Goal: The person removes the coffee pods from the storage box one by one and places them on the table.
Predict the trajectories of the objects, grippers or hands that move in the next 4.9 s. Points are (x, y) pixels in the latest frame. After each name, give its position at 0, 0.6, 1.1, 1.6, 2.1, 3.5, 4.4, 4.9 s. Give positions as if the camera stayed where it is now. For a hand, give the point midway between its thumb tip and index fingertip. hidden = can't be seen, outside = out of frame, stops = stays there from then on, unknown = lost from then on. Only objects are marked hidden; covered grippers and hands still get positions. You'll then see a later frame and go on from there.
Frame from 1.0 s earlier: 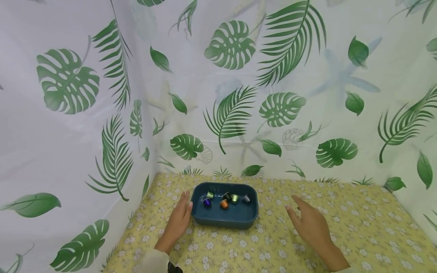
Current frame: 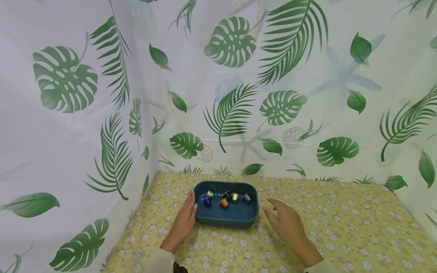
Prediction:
right hand: (267, 197) (256, 197) (250, 195) (243, 196) (237, 196) (231, 195) (228, 196) (228, 199)

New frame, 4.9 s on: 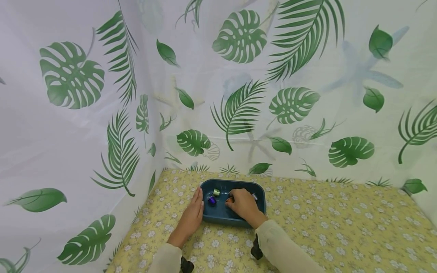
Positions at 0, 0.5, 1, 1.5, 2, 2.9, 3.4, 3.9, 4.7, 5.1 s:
orange coffee pod: (229, 200) (229, 201) (229, 201) (230, 201) (232, 201) (238, 201) (240, 201) (244, 201) (249, 202) (253, 203)
right hand: (234, 198) (233, 196) (233, 198) (233, 196) (235, 194) (241, 195) (242, 195) (246, 196) (251, 197) (254, 199)

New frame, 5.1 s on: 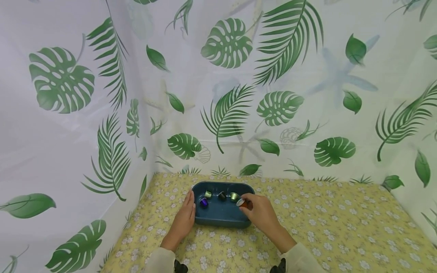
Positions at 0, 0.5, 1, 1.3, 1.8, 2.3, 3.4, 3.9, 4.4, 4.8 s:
orange coffee pod: (243, 202) (248, 205) (252, 207) (254, 209) (258, 212) (265, 215) (272, 223) (273, 226) (273, 228) (272, 230)
right hand: (245, 199) (248, 200) (253, 203) (255, 204) (260, 206) (265, 208) (273, 215) (273, 219) (272, 221) (272, 223)

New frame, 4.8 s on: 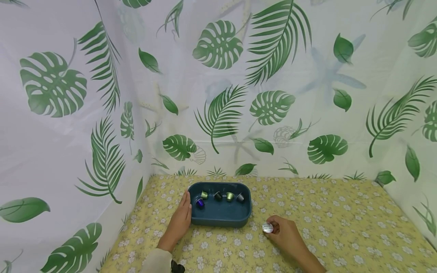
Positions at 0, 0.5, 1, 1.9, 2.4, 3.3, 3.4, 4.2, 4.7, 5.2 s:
right hand: (268, 221) (268, 220) (269, 221) (270, 217) (267, 208) (253, 202) (251, 202) (242, 198) (237, 196) (235, 195)

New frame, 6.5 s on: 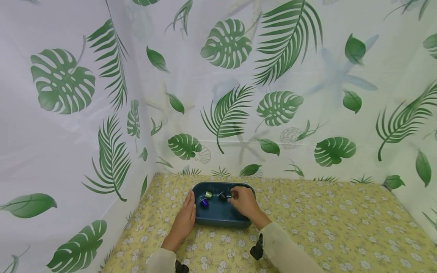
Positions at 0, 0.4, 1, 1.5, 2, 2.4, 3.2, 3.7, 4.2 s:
right hand: (234, 191) (233, 189) (229, 188) (228, 188) (226, 188) (225, 189) stops

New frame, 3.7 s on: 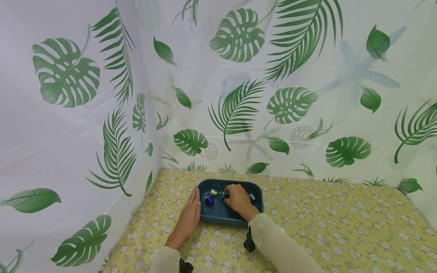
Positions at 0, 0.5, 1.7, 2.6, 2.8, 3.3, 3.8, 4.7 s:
black coffee pod: (226, 195) (227, 195) (232, 194) (238, 193) (239, 194) (241, 195) (244, 197) (247, 198)
right hand: (230, 191) (230, 190) (234, 188) (239, 188) (240, 189) (243, 190) (246, 191) (250, 194)

